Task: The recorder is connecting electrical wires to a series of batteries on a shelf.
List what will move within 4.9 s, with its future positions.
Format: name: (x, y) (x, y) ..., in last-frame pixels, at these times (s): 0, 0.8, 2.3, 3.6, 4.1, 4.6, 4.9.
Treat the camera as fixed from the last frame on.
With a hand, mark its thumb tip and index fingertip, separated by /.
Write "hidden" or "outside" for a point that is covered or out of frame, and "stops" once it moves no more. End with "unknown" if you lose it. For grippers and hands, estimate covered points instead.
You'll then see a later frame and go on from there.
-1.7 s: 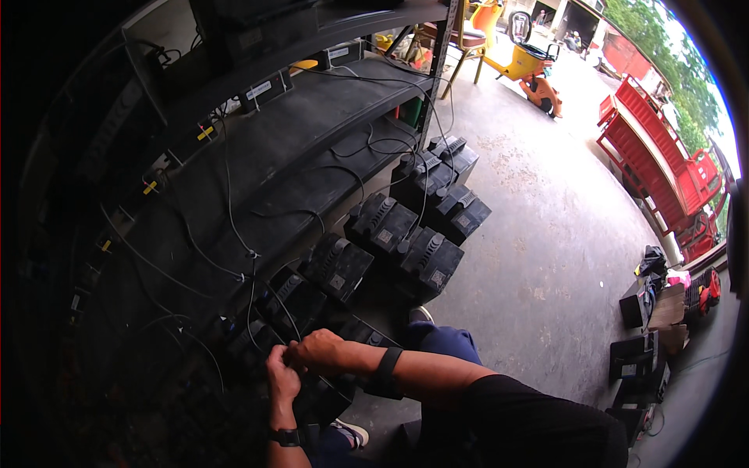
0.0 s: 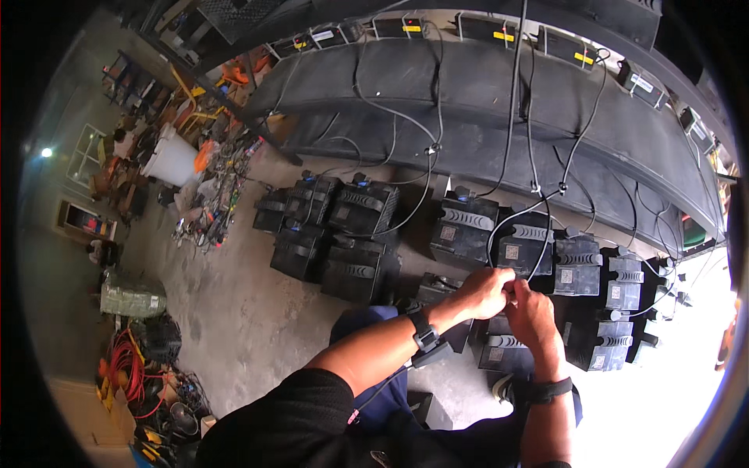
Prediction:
black charging cable: (549, 228) (549, 229) (548, 234) (543, 239) stops
left hand: (505, 293)/(507, 289) (510, 294)/(513, 288) (499, 297)/(505, 287) (495, 278)/(502, 273) (498, 287)/(501, 278) (502, 287)/(503, 277) (500, 296)/(499, 282)

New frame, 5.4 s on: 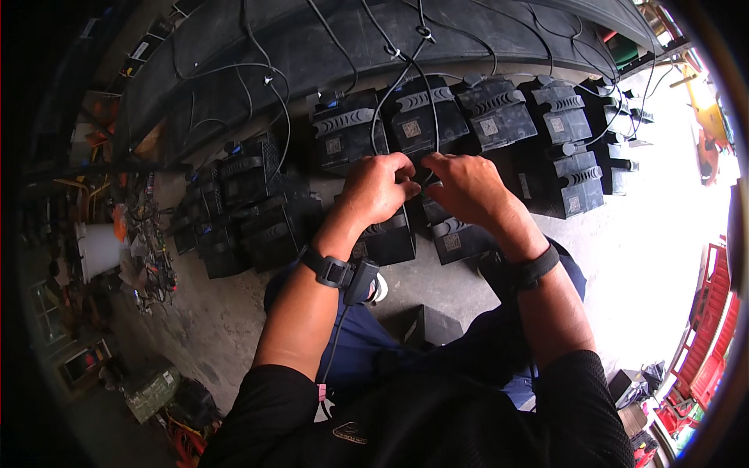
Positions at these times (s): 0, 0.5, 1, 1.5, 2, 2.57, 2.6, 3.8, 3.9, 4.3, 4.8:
grey charging cable: (378, 108) (386, 107) (379, 103) (366, 98) stops
black charging cable: (433, 105) (432, 105) (440, 102) (448, 97) (442, 92) (446, 94) stops
left hand: (417, 189)/(410, 174) (423, 187)/(411, 180) (430, 192)/(400, 180) (397, 184)/(382, 170) (395, 181)/(378, 166) (394, 180)/(377, 167) (393, 179)/(376, 167) (425, 191)/(414, 161) (423, 187)/(413, 154) (418, 176)/(407, 147) (419, 186)/(419, 157)
right hand: (435, 191)/(432, 166) (437, 184)/(432, 173) (442, 190)/(446, 180) (451, 188)/(448, 166) (445, 178)/(439, 161) (443, 185)/(443, 165) (442, 184)/(444, 165) (447, 181)/(445, 152) (448, 181)/(447, 155) (446, 185)/(452, 176) (435, 195)/(442, 184)

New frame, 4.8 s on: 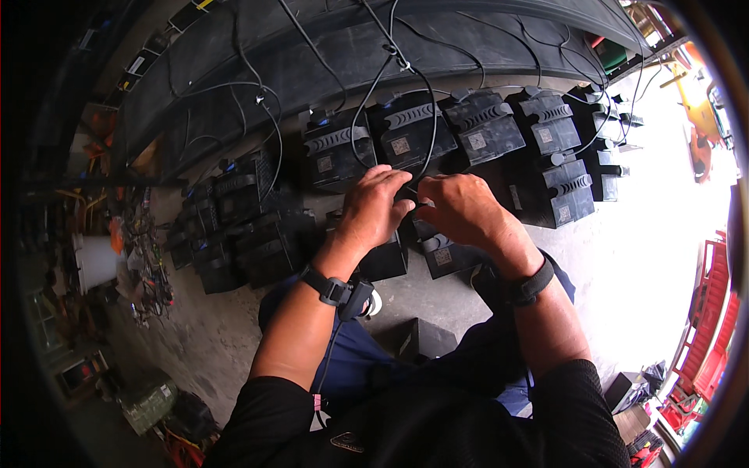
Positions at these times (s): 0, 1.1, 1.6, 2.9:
left hand: (408, 202)/(407, 174) (395, 188)/(397, 174) (392, 180)/(392, 168) (400, 194)/(396, 177)
right hand: (423, 211)/(429, 200) (422, 211)/(422, 192) (422, 210)/(424, 193) (424, 202)/(417, 160)

